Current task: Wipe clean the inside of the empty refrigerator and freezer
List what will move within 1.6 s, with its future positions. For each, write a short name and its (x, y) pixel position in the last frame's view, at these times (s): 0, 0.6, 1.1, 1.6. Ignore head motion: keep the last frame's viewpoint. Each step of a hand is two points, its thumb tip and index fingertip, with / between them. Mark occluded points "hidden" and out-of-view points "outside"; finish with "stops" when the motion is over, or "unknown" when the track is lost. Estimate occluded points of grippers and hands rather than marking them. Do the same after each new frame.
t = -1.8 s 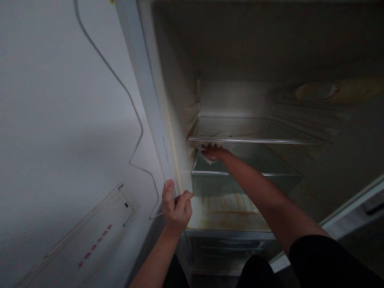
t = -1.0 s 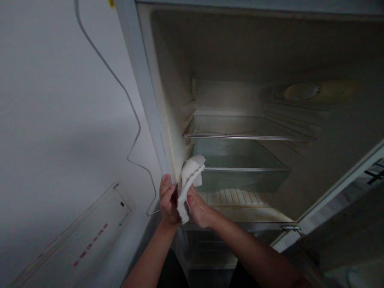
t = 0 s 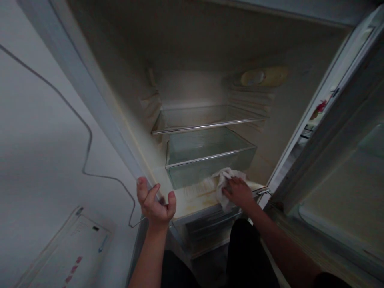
white wiping cloth: (227, 183) (246, 163) (265, 143) (251, 173)

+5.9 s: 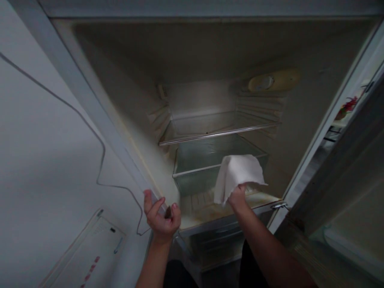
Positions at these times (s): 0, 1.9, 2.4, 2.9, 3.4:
white wiping cloth: (238, 175) (189, 156) (247, 150) (228, 190) (225, 192)
left hand: (174, 203)/(164, 199) (175, 202)/(168, 200) (177, 205)/(177, 198) unknown
right hand: (224, 172)/(216, 173) (182, 160)/(180, 152) (242, 149)/(240, 147) (225, 194)/(220, 193) (235, 177)/(221, 177)

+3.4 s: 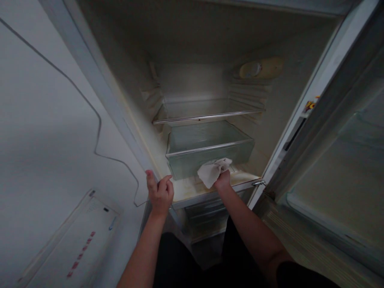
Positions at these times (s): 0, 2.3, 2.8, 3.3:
white wiping cloth: (213, 171) (187, 179) (184, 181) (181, 183)
clear greenish crisper drawer: (207, 152) (219, 180) (216, 180) (220, 183)
left hand: (167, 183)/(170, 178) (200, 207)/(184, 209) (198, 205)/(185, 206) (199, 203)/(185, 206)
right hand: (222, 159)/(210, 159) (186, 183)/(180, 176) unknown

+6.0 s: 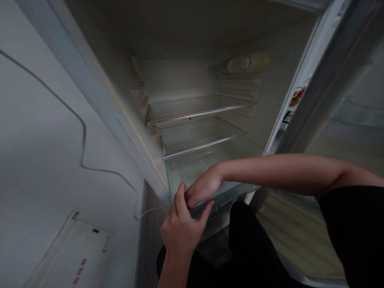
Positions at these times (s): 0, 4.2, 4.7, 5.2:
white wiping cloth: hidden hidden (211, 135) (190, 163)
clear greenish crisper drawer: (213, 174) (219, 157) (209, 147) (207, 145)
left hand: (208, 200)/(184, 183) (199, 183)/(196, 172) (202, 168)/(193, 153) (206, 186)/(201, 178)

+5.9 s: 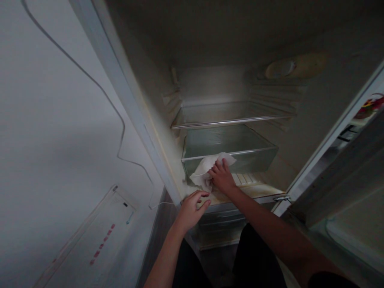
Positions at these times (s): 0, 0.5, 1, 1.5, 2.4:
white wiping cloth: (210, 168) (212, 175) (214, 182) (207, 188) (207, 188)
left hand: (209, 200)/(210, 196) (209, 208)/(212, 202) (202, 211)/(205, 207) (194, 206)/(191, 192) (193, 208)/(192, 194)

